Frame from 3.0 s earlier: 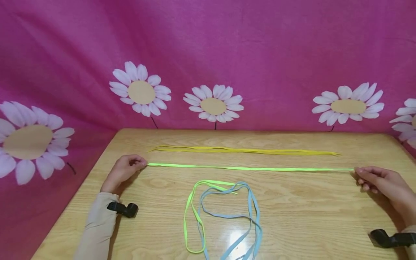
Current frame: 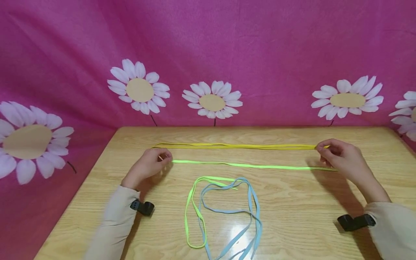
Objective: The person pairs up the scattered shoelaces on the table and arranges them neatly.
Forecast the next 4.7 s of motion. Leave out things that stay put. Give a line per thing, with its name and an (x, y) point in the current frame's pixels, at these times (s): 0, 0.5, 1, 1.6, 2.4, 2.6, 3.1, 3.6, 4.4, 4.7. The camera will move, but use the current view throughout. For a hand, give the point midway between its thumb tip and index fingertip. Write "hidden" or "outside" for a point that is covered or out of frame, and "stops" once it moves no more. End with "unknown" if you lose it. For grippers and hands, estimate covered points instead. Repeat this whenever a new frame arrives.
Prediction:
neon green shoelace: (194, 204) (194, 204) (194, 204) (196, 208) (197, 216) (197, 217) (196, 222) (193, 222) (192, 215) (192, 213)
light blue shoelace: (230, 212) (230, 212) (230, 212) (231, 212) (234, 235) stops
light blue shoelace: (243, 178) (243, 178) (243, 178) (243, 184) (249, 215) (249, 215) (249, 215) (235, 207) (220, 192) (232, 181)
left hand: (176, 158) (198, 165) (216, 180) (226, 189) (220, 207) (218, 211) (206, 204) (209, 199) (211, 182) (212, 178)
right hand: (316, 148) (281, 154) (251, 168) (242, 184) (239, 194) (236, 191) (234, 187) (237, 186) (242, 176) (245, 174)

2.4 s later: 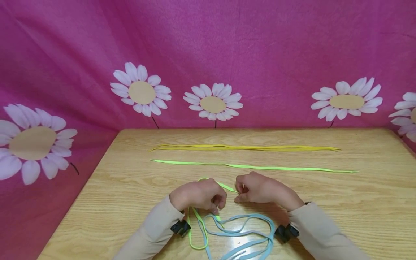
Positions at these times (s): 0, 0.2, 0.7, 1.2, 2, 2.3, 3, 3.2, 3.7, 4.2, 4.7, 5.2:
neon green shoelace: (198, 217) (198, 218) (197, 223) (194, 223) (193, 216) (193, 214) (204, 206) (208, 198) (235, 184) (246, 186) (248, 167) (249, 169)
light blue shoelace: (250, 215) (250, 215) (250, 215) (235, 207) (221, 190) (236, 174) stops
left hand: (221, 208) (219, 212) (207, 205) (210, 199) (212, 183) (213, 179) (185, 153) (172, 146) (154, 144) (152, 153) (148, 156) (151, 161)
right hand: (240, 195) (237, 191) (235, 187) (238, 186) (243, 177) (246, 175) (271, 157) (283, 152) (327, 159) (343, 170) (348, 172) (345, 171)

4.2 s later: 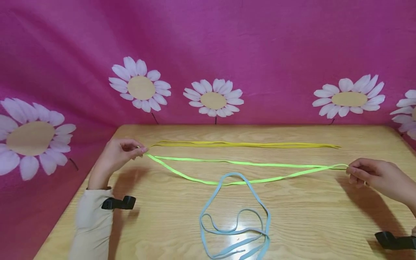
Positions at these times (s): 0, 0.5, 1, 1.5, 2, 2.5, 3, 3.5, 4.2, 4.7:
neon green shoelace: (246, 183) (248, 164) stops
left hand: (151, 150) (148, 153) (151, 157) (151, 157) (151, 156) (148, 157) (147, 156) (147, 157) (148, 154) (177, 159)
right hand: (344, 168) (348, 171) (345, 169) (345, 164) (345, 163) (346, 164) (349, 162) (350, 162) (344, 157) (320, 163)

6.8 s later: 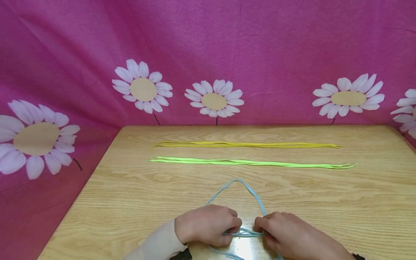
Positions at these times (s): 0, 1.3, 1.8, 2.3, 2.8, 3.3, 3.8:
light blue shoelace: (247, 233) (242, 214) (233, 200) (228, 189) (230, 185) (233, 181) (240, 178)
left hand: (231, 229) (230, 211) (225, 201) (215, 192) (212, 189) (208, 186) (204, 182)
right hand: (261, 232) (270, 221) (297, 199) (315, 189) (326, 184) (338, 180) (342, 174)

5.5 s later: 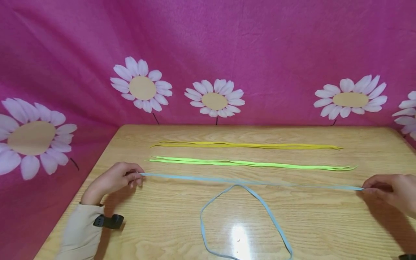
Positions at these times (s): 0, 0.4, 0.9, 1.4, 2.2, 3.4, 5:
left hand: (147, 175) (150, 178) (149, 175) (149, 175) (148, 174) (150, 174) (233, 256)

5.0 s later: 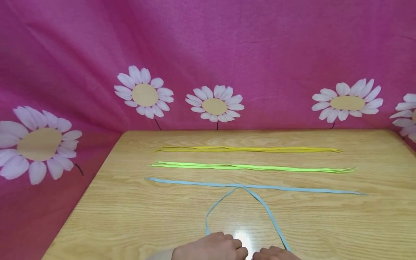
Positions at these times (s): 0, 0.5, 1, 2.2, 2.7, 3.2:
left hand: (235, 258) (235, 259) (232, 254) (230, 209) (209, 193) (234, 211)

